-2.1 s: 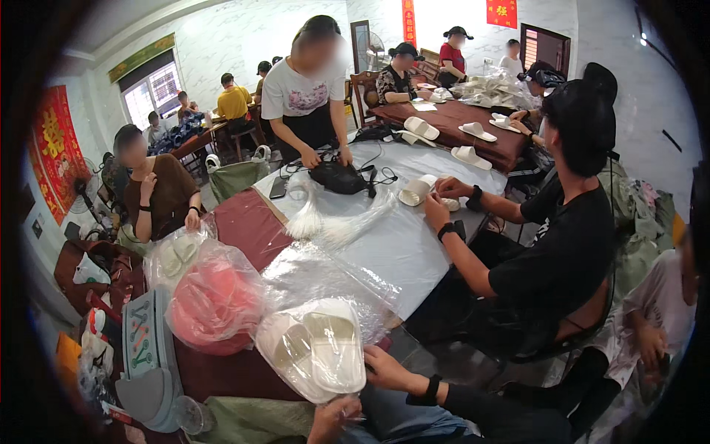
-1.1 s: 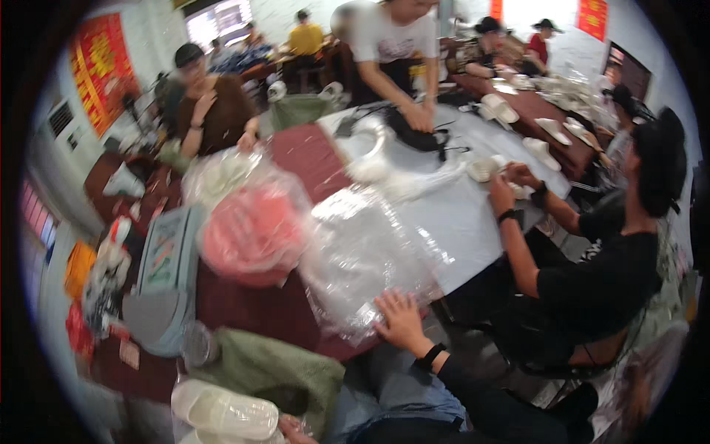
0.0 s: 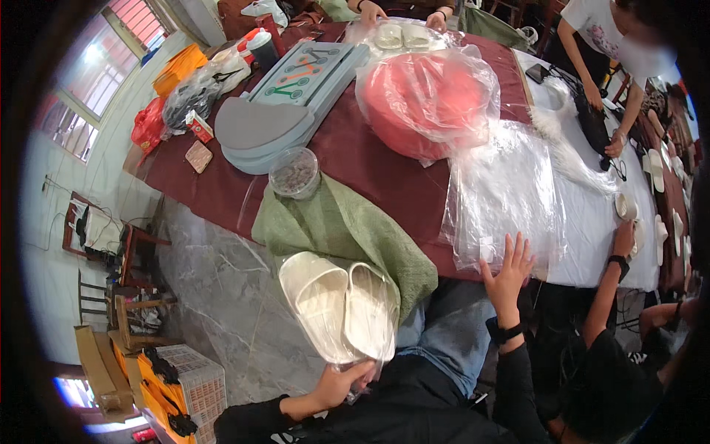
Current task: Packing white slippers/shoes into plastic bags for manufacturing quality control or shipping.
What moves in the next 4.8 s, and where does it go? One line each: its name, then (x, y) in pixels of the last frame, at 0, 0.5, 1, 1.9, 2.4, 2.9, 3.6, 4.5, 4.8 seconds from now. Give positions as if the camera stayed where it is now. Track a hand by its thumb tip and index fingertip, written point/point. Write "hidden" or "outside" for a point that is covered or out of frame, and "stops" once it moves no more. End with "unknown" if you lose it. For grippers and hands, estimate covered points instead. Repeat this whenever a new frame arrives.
pair of white slippers in a clear bag: (338, 309) (346, 295) (410, 270) (342, 302) hidden hidden hidden hidden hidden
green woven sack: (344, 231) (344, 231) (320, 251) (322, 242) (321, 269) (312, 260) (411, 248) stops
left hand: (367, 359)/(372, 367) (363, 337)/(380, 344) (368, 289)/(369, 272) (263, 307)/(231, 288) (200, 314)/(190, 298) (218, 287)/(219, 276) (408, 419)/(467, 384) unknown
right hand: (480, 263)/(506, 237) (393, 323)/(383, 295) (465, 297)/(473, 278) (382, 319)/(374, 296) (351, 311)/(353, 290) (367, 279)/(372, 252) (409, 253)/(420, 224) (519, 237)/(542, 218) (555, 236)/(575, 220)

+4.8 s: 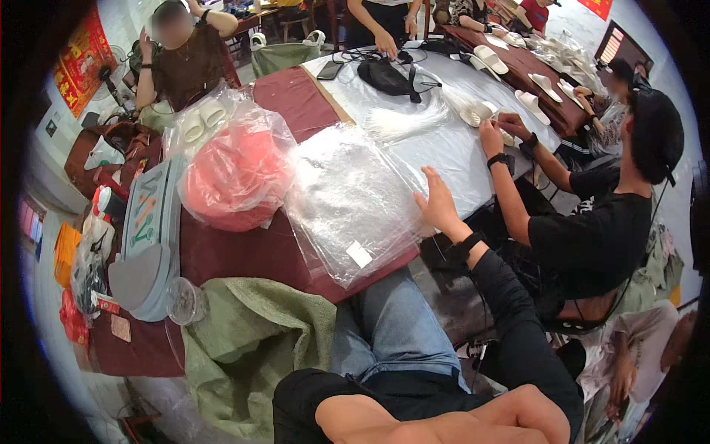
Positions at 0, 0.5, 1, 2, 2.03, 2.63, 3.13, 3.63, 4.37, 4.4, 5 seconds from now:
pair of white slippers: (484, 117) (484, 117) (484, 117) (484, 117) (484, 117) (484, 117) (484, 117) (484, 117) (484, 117) (469, 152) (456, 180)
right hand: (416, 194)/(425, 168) (438, 180)/(451, 157) (477, 161)/(500, 148) (506, 220)/(522, 214) (506, 222)/(521, 216) (495, 176)/(515, 155) (431, 177)/(423, 169) (474, 155)/(485, 145) (492, 160)/(497, 151) (492, 161)/(498, 151) (446, 171)/(463, 162)

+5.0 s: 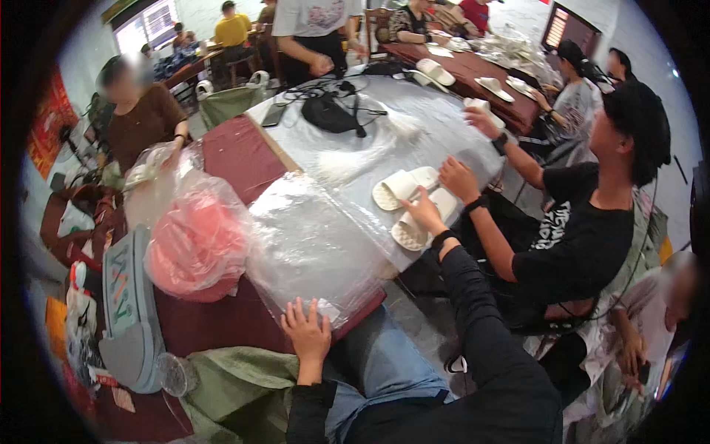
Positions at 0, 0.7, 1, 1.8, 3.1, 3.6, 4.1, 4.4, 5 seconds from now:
pair of white slippers: (415, 204) (383, 314) (395, 331) (384, 335) (339, 264) (323, 281) (326, 275) (333, 294) (322, 270)
clear plastic bag with white label: (313, 246) (313, 246) (313, 246) (315, 246) (329, 270) (334, 284) (328, 276) (332, 290) (345, 260)
left hand: (323, 319)/(311, 303) (334, 312)/(333, 299) (337, 310)/(326, 292) (327, 300)/(326, 296) (326, 318)/(300, 302) (340, 315)/(338, 299) (333, 314)/(334, 298) (350, 334)/(347, 322) (270, 403)/(240, 395)
right hand: (401, 202)/(418, 189) (410, 284)/(398, 292) (410, 306)/(401, 314) (394, 310)/(390, 320) (360, 272)/(343, 263) (366, 310)/(353, 292) (375, 326)/(376, 282) (366, 309)/(344, 284) (381, 272)/(373, 247)

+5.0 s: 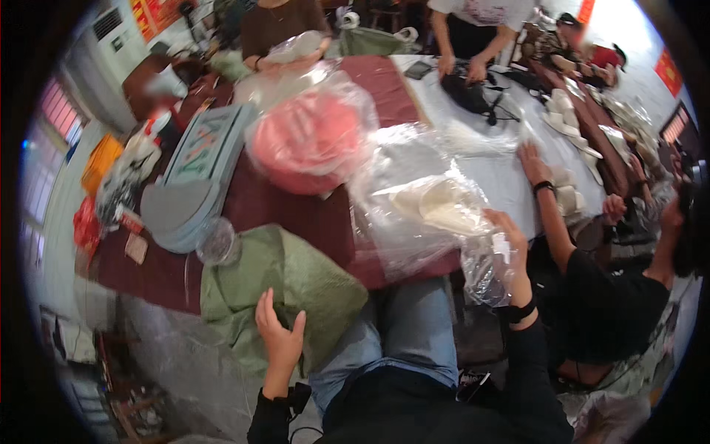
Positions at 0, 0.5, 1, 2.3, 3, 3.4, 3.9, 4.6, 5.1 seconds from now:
pair of white slippers: (442, 206) (411, 213) (434, 213) (473, 227) (450, 237) (452, 236) (473, 240) (476, 237) (500, 229)
clear plastic bag with white label: (446, 216) (412, 221) (437, 223) (470, 242) (457, 251) (459, 249) (477, 252) (474, 252) (495, 245)
left hand: (300, 316)/(275, 295) (363, 292)/(347, 264) (383, 217)/(376, 196) (350, 187)/(343, 179) (370, 194)/(354, 178) (367, 194)/(352, 179) (358, 194)/(349, 189) (364, 201)/(349, 186) (370, 203)/(355, 192)
right hand: (478, 238)/(482, 214) (431, 249)/(422, 228) (463, 238)/(465, 220) (488, 253)/(485, 238) (495, 260)/(496, 249) (496, 265)/(500, 247) (503, 275)/(502, 259) (508, 268)/(510, 253) (537, 261)/(533, 248)

